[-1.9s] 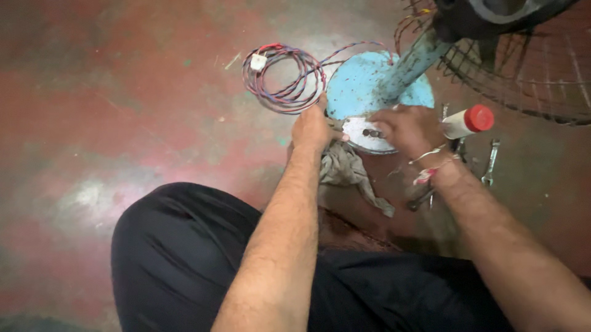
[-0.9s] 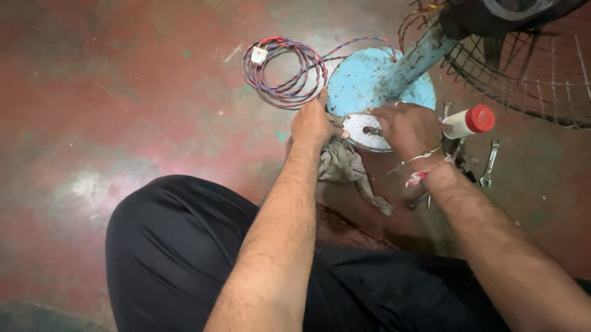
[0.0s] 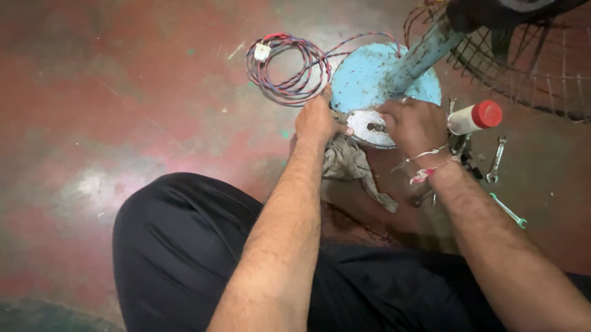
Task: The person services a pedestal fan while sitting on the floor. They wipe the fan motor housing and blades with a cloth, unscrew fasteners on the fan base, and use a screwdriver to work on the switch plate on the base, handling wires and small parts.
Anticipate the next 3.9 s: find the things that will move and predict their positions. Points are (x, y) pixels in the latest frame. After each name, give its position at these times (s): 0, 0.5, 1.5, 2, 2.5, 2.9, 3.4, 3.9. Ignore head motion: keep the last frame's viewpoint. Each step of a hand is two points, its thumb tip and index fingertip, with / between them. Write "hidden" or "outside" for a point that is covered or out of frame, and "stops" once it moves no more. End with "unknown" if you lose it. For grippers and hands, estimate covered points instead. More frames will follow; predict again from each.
left hand: (348, 136)/(324, 84) (347, 136)/(324, 84) (350, 137)/(326, 84) (352, 132)/(330, 84) (352, 133)/(329, 84) (343, 116)/(330, 82) (350, 133)/(326, 82) (349, 135)/(324, 82)
right hand: (383, 116)/(381, 112) (374, 111)/(370, 110) (376, 109)/(369, 109) (376, 111)/(369, 109) (374, 109)/(367, 108) (370, 113)/(360, 111) (391, 115)/(387, 112) (389, 117)/(384, 112)

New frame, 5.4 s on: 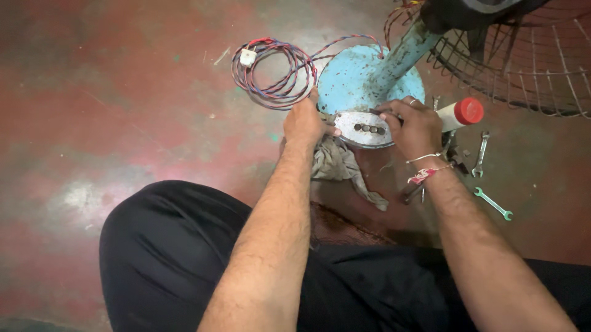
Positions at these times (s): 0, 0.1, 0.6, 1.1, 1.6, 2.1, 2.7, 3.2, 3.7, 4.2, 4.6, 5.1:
small grey abrasive scrap: (379, 112) (382, 111) (373, 111) (366, 110) (371, 111) (360, 111) (375, 111) (380, 112) (374, 111) (383, 113) (385, 114) (379, 112)
right hand: (382, 117)/(382, 110) (383, 115)/(383, 108) (378, 115)/(376, 108) (376, 117)/(370, 112) (375, 117)/(373, 111) (370, 115)/(366, 109) (383, 116)/(380, 111) (389, 117)/(384, 113) (383, 118)/(380, 113) (390, 119)/(388, 113) (391, 118)/(389, 113) (387, 114)/(381, 111)

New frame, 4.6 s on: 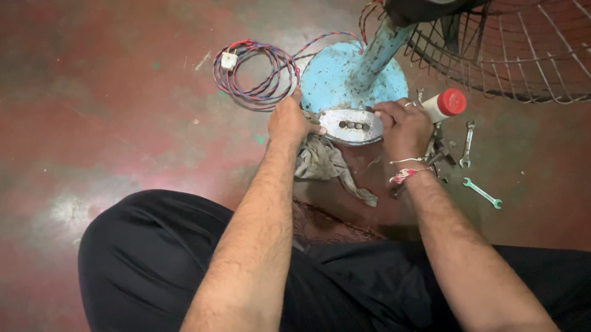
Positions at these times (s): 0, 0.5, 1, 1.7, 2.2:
small grey abrasive scrap: (372, 110) (366, 107) (358, 107) hidden hidden
right hand: (378, 113)/(376, 108) (374, 109)/(368, 107) (367, 111)/(363, 108) (361, 112)/(354, 108) (360, 110)/(350, 107)

